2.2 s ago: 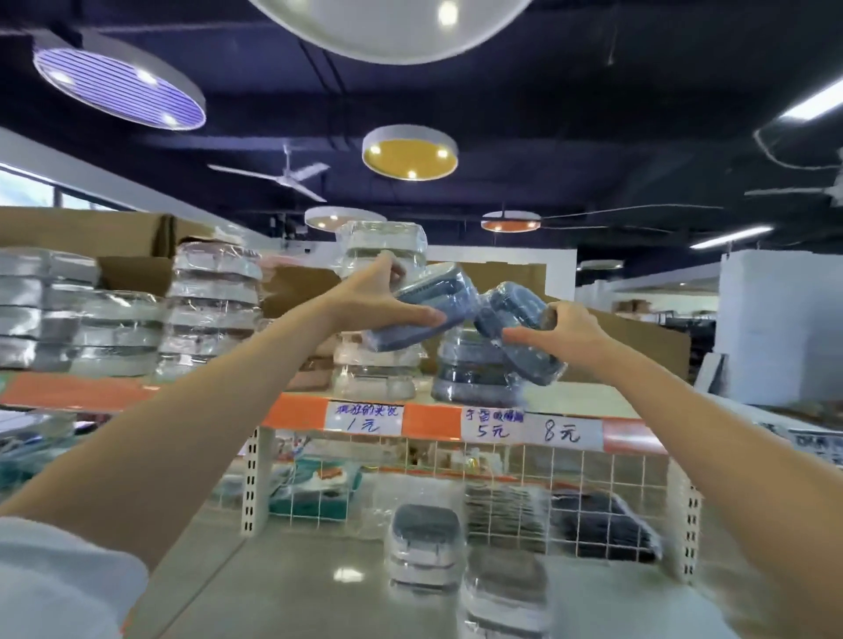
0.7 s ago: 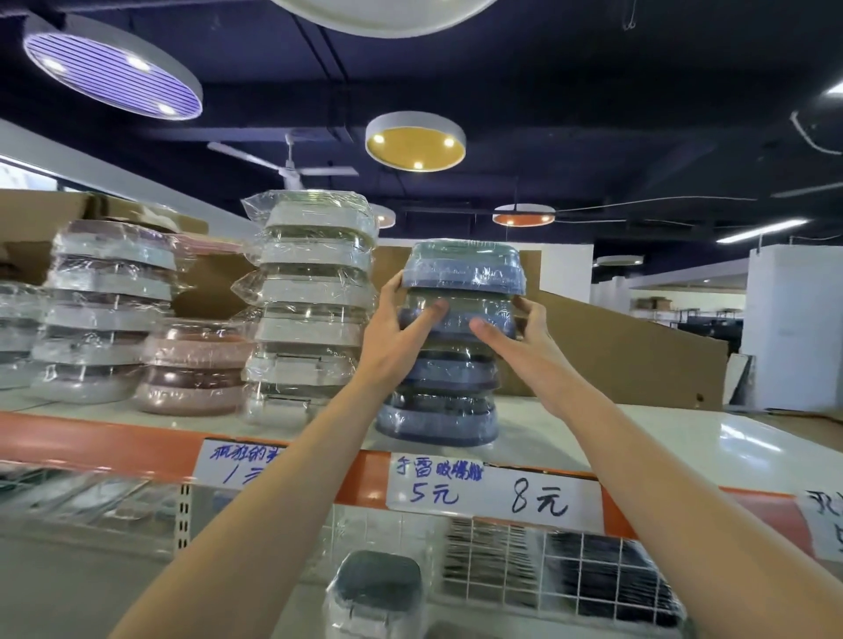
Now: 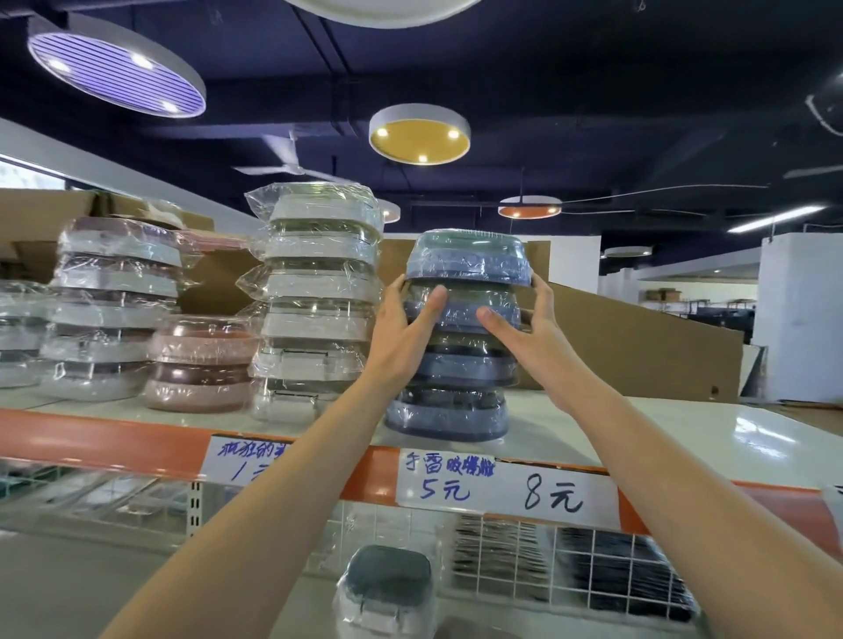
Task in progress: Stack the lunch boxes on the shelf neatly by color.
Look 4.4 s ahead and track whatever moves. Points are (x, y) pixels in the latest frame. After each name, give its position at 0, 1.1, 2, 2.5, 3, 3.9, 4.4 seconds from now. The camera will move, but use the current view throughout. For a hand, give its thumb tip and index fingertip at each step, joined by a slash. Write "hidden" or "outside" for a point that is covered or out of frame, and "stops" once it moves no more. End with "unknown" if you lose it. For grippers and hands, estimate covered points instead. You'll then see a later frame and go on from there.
blue lunch box with green-tinted lid: (469, 258) (464, 261) (457, 272) stops
left hand: (449, 283)/(408, 268) (422, 273)/(401, 262) (412, 354)/(408, 351) (416, 361)/(412, 364) (427, 441)/(407, 431) outside/(320, 598) (258, 617)/(274, 583)
right hand: (475, 305)/(522, 267) (493, 293)/(515, 270) (474, 350)/(492, 356) (472, 370)/(503, 356) (437, 490)/(451, 439) outside/(378, 572) (369, 634)/(398, 531)

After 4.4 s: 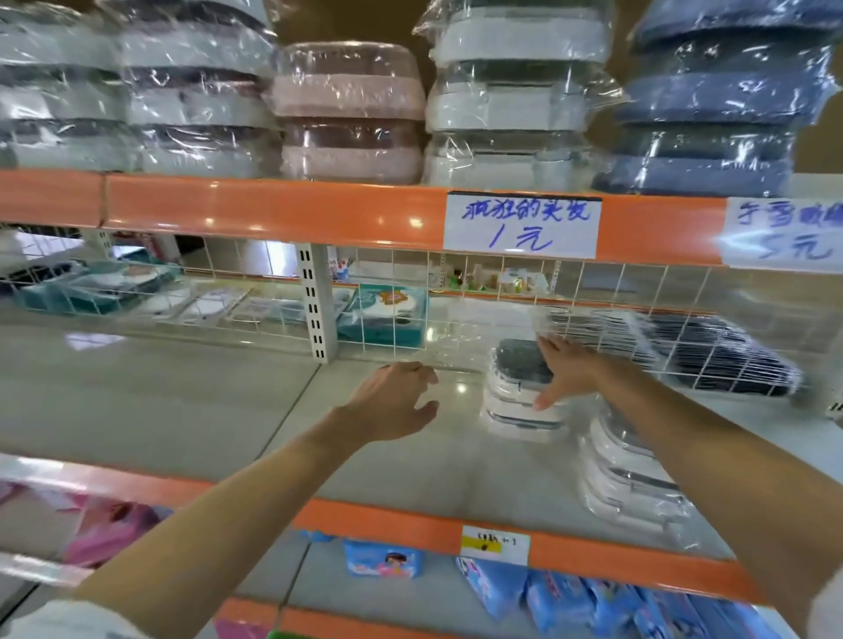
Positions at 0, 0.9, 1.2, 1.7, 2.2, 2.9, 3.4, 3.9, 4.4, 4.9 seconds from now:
white lunch box with teal lid: (523, 366) (629, 402) (656, 414) (668, 443) outside outside outside outside outside outside
white lunch box with teal lid: (520, 402) (530, 387) (530, 388) (512, 389) (703, 440) outside outside outside outside outside
left hand: (440, 393)/(440, 368) (540, 404)/(529, 361) (548, 413)/(523, 362) (533, 434)/(495, 365) outside/(705, 391) outside outside outside outside outside
right hand: (530, 406)/(540, 327) (621, 453)/(646, 358) (650, 465)/(678, 376) (682, 523)/(692, 396) outside outside outside outside outside outside

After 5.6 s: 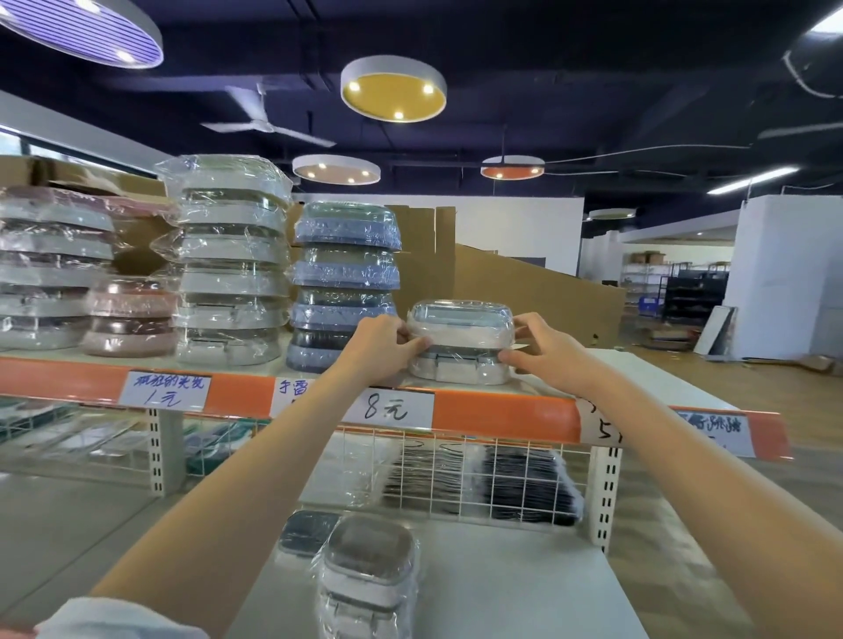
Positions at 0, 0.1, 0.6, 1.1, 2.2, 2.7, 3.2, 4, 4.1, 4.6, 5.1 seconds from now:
white lunch box with teal lid: (306, 535) (306, 535) (306, 535) (306, 535) (308, 533) (326, 538) (248, 575) (318, 616) (352, 608) (470, 385) (469, 286)
left hand: (432, 337)/(413, 344) (432, 336)/(417, 343) (420, 334)/(402, 332) (392, 360)/(373, 362) (202, 568)/(206, 555) (205, 560)/(212, 549) (187, 534)/(194, 524) (243, 583)/(255, 580) (269, 579)/(274, 582) (373, 333)/(380, 349) (417, 277)/(418, 279)
right hand: (495, 354)/(503, 325) (495, 355)/(501, 326) (495, 351)/(513, 318) (439, 381)/(450, 334) (253, 567)/(283, 519) (290, 553)/(319, 501) (211, 612)/(257, 538) outside/(321, 553) outside/(349, 549) (438, 450)/(471, 343) (456, 302)/(477, 253)

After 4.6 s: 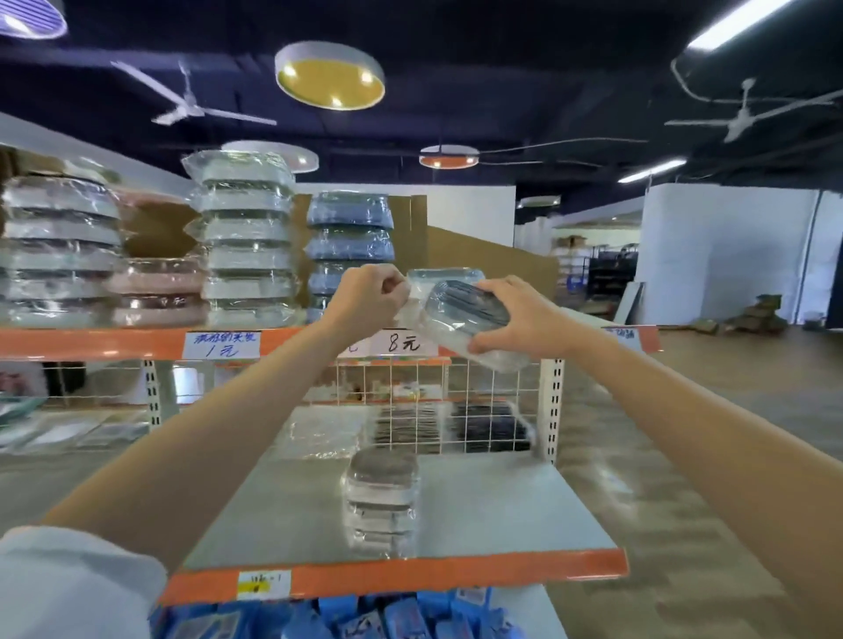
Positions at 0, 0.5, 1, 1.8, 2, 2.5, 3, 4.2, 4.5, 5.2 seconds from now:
white lunch box with teal lid: (465, 320) (449, 255) (447, 258) stops
beige lunch box with taupe lid: (382, 474) (382, 474) (382, 474) (382, 474) (382, 474) (382, 474) (382, 474) (431, 457) (456, 478) (500, 481)
beige lunch box with taupe lid: (382, 514) (382, 514) (382, 514) (382, 514) (382, 514) (382, 514) (382, 514) (386, 496) (394, 499) (419, 488)
left hand: (403, 283)/(407, 295) (415, 249)/(415, 251) (418, 261)/(409, 258) (422, 272)/(407, 262) (420, 272)/(413, 274) (415, 282)/(406, 281) (363, 429)/(363, 420) (383, 492)/(382, 467) (397, 533)/(400, 467) (431, 526)/(428, 457)
right hand: (459, 351)/(469, 287) (446, 266)/(456, 230) (458, 266)/(473, 241) (457, 269)/(471, 251) (456, 272)/(470, 255) (457, 281)/(481, 242) (409, 438)/(403, 416) (418, 480)/(445, 442) (445, 503)/(474, 462) (493, 512)/(518, 457)

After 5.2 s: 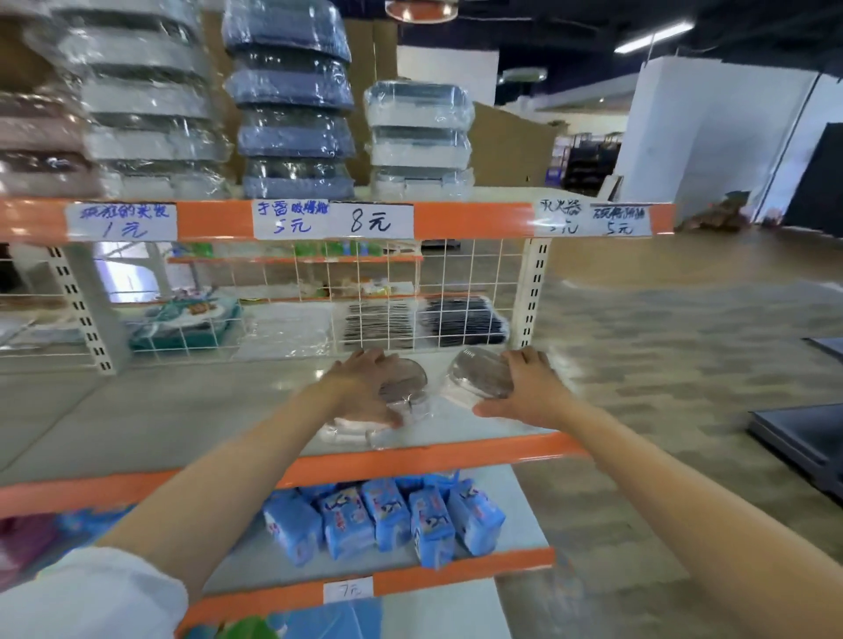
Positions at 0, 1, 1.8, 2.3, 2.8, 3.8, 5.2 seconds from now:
beige lunch box with taupe lid: (479, 377) (626, 153) (533, 185) (540, 193) (540, 193) (535, 192) (525, 191)
beige lunch box with taupe lid: (393, 385) (504, 142) (542, 114) (539, 158) (529, 159) stops
left hand: (406, 422)/(402, 354) (542, 167)/(476, 150) (557, 128)/(524, 76) (575, 164)/(551, 132) (536, 171)/(491, 155) (522, 169)/(509, 171) (526, 149)/(503, 140)
right hand: (471, 407)/(498, 352) (616, 152)/(625, 163) (545, 186)/(546, 150) (595, 108)/(577, 119) (568, 140)/(561, 149) (559, 145)/(574, 157) (567, 156)/(589, 136)

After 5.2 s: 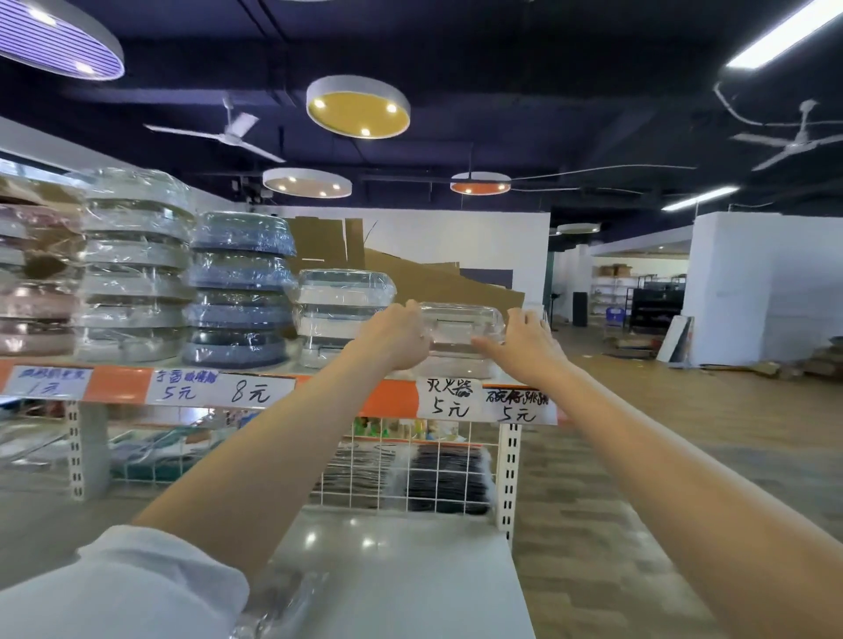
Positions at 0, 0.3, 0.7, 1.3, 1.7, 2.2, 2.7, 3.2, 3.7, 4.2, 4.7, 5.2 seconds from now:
beige lunch box with taupe lid: (270, 602) (270, 602) (270, 602) (237, 593) (249, 593) (243, 595) (315, 570) (431, 338) (446, 278) (459, 293) stops
left hand: (426, 326)/(412, 315) (429, 343)/(416, 323) (293, 478)/(288, 468) (193, 567)/(198, 539) (184, 582)/(191, 560) (190, 579)/(199, 549) (246, 506)/(244, 488) (362, 301)/(365, 298) (434, 256)/(425, 254) (446, 281)/(418, 273) (433, 292)/(424, 294) (428, 301)/(425, 303)
right hand: (470, 332)/(506, 311) (440, 353)/(454, 319) (354, 470)/(355, 442) (234, 596)/(256, 557) (227, 633)/(274, 547) outside/(269, 541) outside/(345, 492) (430, 383)/(461, 296) (439, 313)/(463, 251) (450, 276)/(461, 256) (468, 298)/(506, 276) (467, 303)/(493, 283)

